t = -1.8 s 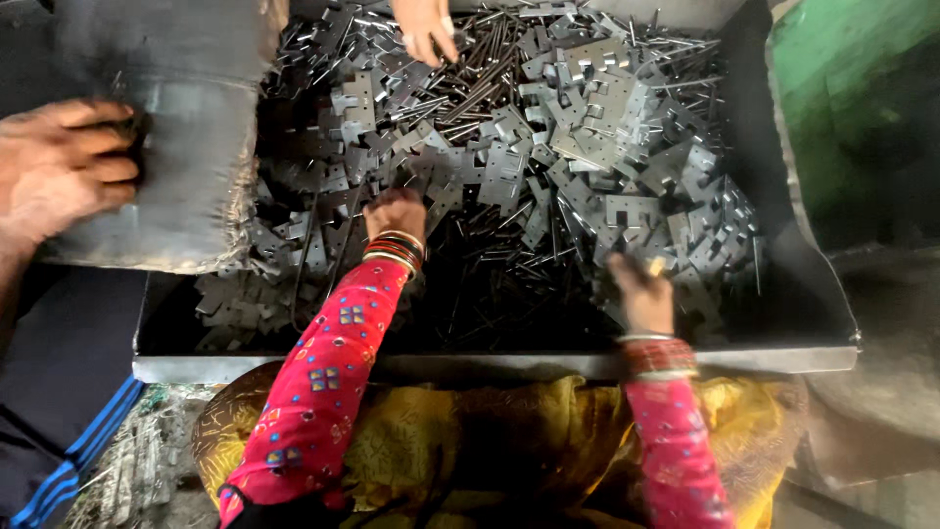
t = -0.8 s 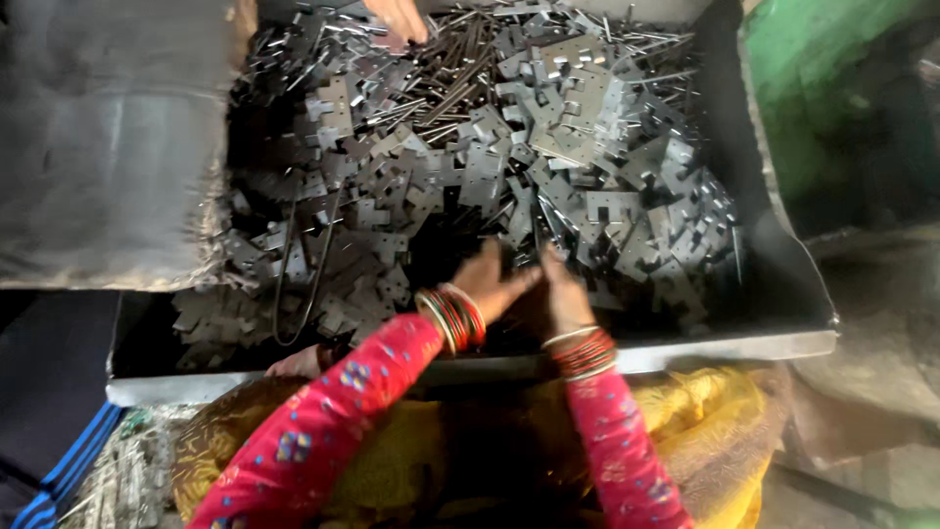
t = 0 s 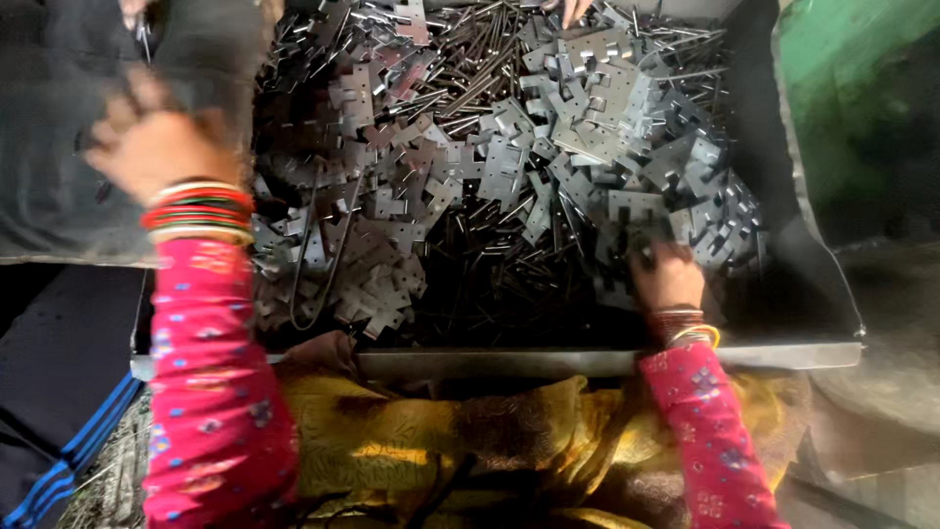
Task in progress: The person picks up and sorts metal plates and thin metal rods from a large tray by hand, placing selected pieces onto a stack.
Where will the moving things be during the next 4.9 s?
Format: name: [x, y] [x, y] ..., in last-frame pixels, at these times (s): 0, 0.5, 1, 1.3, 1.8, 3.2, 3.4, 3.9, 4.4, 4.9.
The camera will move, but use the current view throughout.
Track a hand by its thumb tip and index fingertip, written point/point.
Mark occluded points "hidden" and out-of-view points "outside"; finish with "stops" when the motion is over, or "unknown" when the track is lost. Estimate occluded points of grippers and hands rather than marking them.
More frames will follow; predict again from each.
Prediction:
steel hinge plate: [315, 205] [121, 154] [121, 154] [121, 154] [121, 154] hidden hidden hidden hidden hidden
steel hinge plate: hidden [400, 178] [497, 246] [480, 214] [464, 177] [134, 148] [134, 148] [134, 148] [134, 148] hidden
steel hinge plate: [640, 235] [727, 269] [577, 267] [571, 276] [703, 275] hidden hidden hidden hidden hidden
steel hinge plate: hidden hidden hidden hidden hidden hidden [392, 190] [456, 171] [454, 173] [530, 226]
steel hinge plate: hidden hidden hidden hidden hidden [648, 278] [674, 289] [587, 224] [578, 225] [592, 275]
left hand: [175, 108]/[146, 104] [409, 215]/[412, 206] [484, 202]/[480, 194] [477, 209]/[472, 204] [454, 163]/[461, 162] [408, 216]/[404, 219] [402, 224]/[393, 222] [468, 164]/[471, 150] [444, 159]/[440, 153] [541, 231]/[536, 229]
right hand: [640, 256]/[651, 247] [753, 263]/[737, 240] [570, 276]/[587, 267] [556, 291]/[577, 277] [679, 258]/[677, 251] [688, 278]/[663, 242] [716, 263]/[695, 249] [578, 230]/[591, 224] [566, 225]/[573, 217] [618, 247]/[607, 245]

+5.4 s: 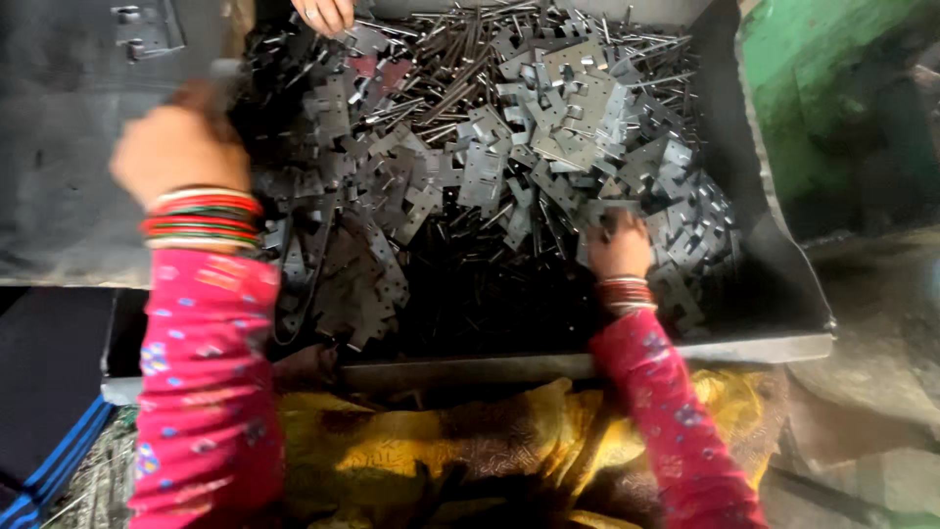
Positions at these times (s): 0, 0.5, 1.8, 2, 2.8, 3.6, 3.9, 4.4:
steel hinge plate: [220, 85] [116, 166] [116, 166] [116, 166] hidden hidden hidden hidden
steel hinge plate: hidden hidden [465, 193] [516, 270] [86, 79] [80, 148] stops
steel hinge plate: hidden hidden hidden hidden hidden [399, 182] [450, 179] [458, 212]
steel hinge plate: hidden hidden hidden hidden hidden [646, 275] [544, 252] [645, 258]
left hand: [220, 127]/[195, 128] [399, 200]/[381, 196] [460, 207]/[462, 187] [524, 290]/[508, 258] [127, 116]/[107, 88] [404, 229]/[404, 228] [429, 164]/[425, 161] [443, 197]/[447, 172]
right hand: [585, 221]/[609, 208] [606, 219]/[615, 215] [620, 246]/[613, 242] [545, 250]/[534, 252] [558, 247]/[575, 244] [665, 247]/[651, 254] [516, 246]/[534, 247] [630, 244]/[627, 242]

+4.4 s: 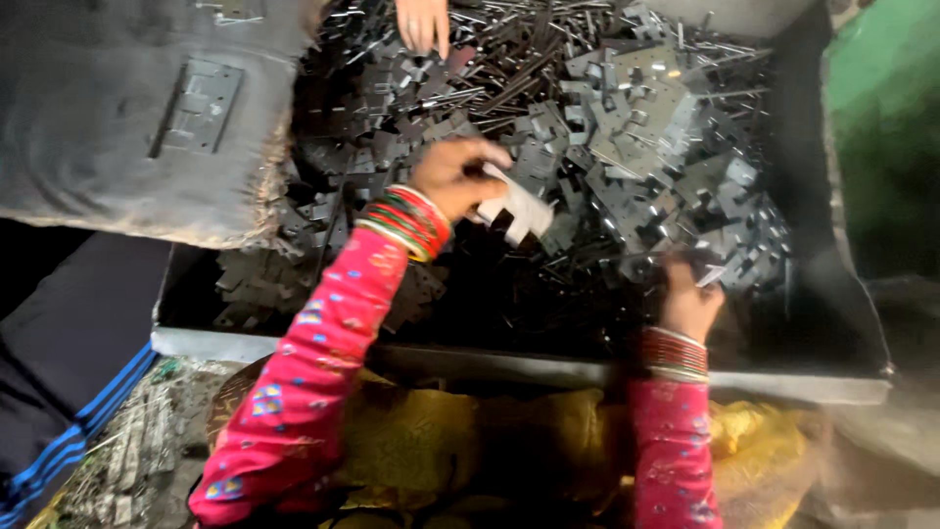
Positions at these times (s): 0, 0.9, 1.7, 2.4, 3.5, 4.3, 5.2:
steel hinge plate: [514, 206] [468, 91] [183, 93] [183, 127] [183, 127] [183, 127] hidden
steel hinge plate: hidden hidden [693, 273] [700, 304] [552, 265] [557, 246] [174, 90]
left hand: [499, 189]/[505, 165] [436, 140]/[436, 91] [189, 108]/[181, 91] [426, 232]/[426, 232] [483, 273]/[455, 257] [555, 282]/[558, 258] [197, 113]/[156, 84]
right hand: [676, 257]/[674, 255] [643, 257]/[670, 258] [688, 265]/[695, 259] [785, 304]/[744, 265] [559, 288]/[567, 263] [592, 251]/[573, 245] [636, 269]/[659, 277]

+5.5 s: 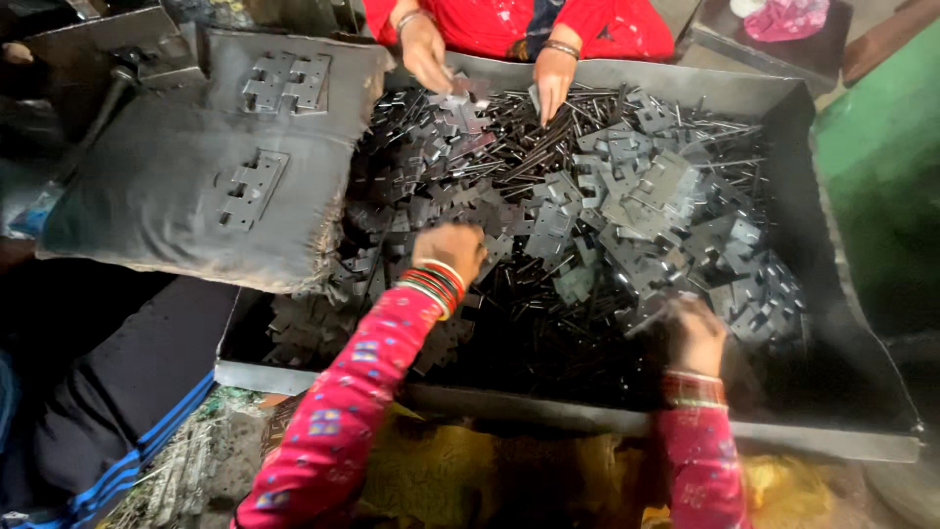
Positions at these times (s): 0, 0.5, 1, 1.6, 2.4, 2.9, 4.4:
steel hinge plate: hidden [446, 214] [539, 251] [510, 279] [313, 221] [205, 189] [205, 189]
left hand: [485, 249]/[474, 244] [460, 249]/[461, 217] [534, 247]/[522, 229] [526, 252]/[542, 243] [202, 158]/[199, 155] [473, 212]/[465, 194] [524, 221]/[525, 212]
right hand: [671, 305]/[667, 302] [628, 314]/[626, 307] [520, 315]/[527, 298] [594, 269]/[586, 265] [657, 291]/[675, 289] [682, 301]/[703, 301] [542, 343]/[552, 323]

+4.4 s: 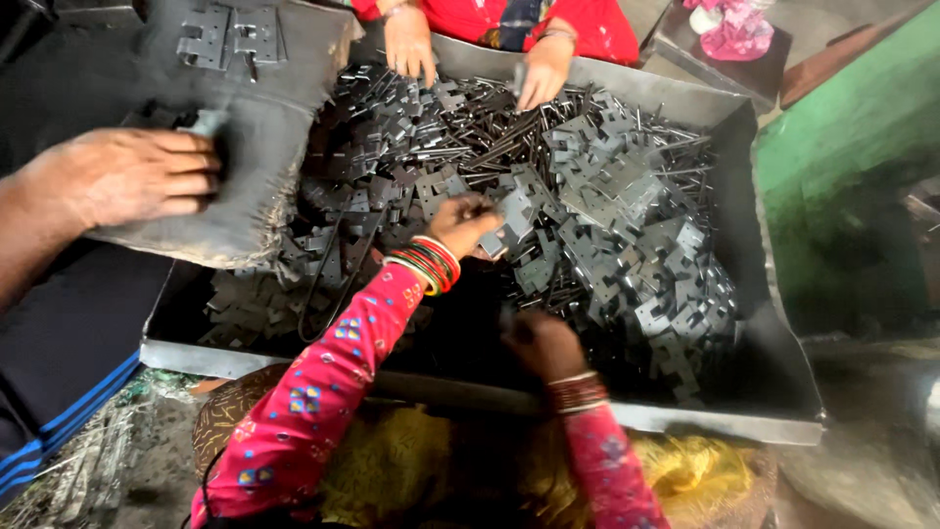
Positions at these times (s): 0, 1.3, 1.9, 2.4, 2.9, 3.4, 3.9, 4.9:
steel hinge plate: [507, 220] [392, 169] [201, 150] stops
steel hinge plate: hidden hidden [447, 217] [503, 234] [502, 208] [543, 285] [385, 136] [111, 127]
steel hinge plate: hidden hidden [663, 337] [511, 319] [616, 335] hidden hidden hidden
left hand: [498, 216]/[499, 207] [425, 209]/[413, 193] [459, 254]/[458, 249] [496, 206]/[486, 208] [492, 191]/[499, 195] [527, 271]/[514, 262] [367, 179]/[362, 175] [442, 240]/[442, 243]
right hand: [505, 339]/[516, 319] [542, 251]/[561, 240] [691, 308]/[677, 307] [518, 328]/[526, 323] [645, 314]/[637, 301] [594, 283]/[578, 287] [563, 260]/[588, 243] [583, 323]/[579, 294]

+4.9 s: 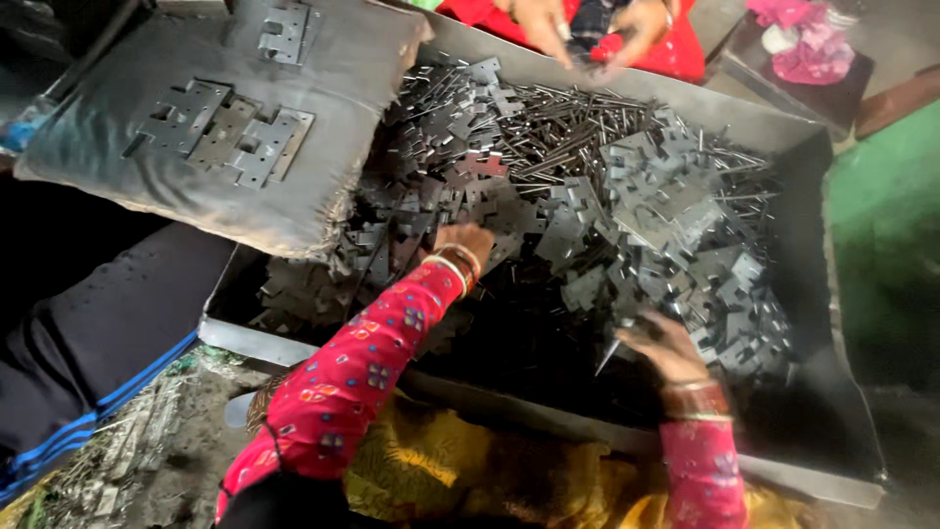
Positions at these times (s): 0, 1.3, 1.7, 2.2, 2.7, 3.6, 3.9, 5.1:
steel hinge plate: [477, 213] [563, 207] [604, 328] [400, 93] [273, 113] stops
thin metal rod: [609, 353] [625, 337] hidden hidden hidden hidden hidden hidden
left hand: [480, 244]/[479, 247] [554, 189]/[559, 191] [588, 358]/[588, 332] [375, 136]/[377, 124] [529, 233]/[515, 224] [557, 291]/[560, 280] [532, 258]/[530, 236] [120, 3]/outside
right hand: [620, 341]/[617, 311] [685, 332]/[680, 320] [625, 325]/[600, 332] [617, 342]/[633, 322] [649, 328]/[654, 317] [578, 346]/[589, 329] [586, 296]/[594, 273] unknown

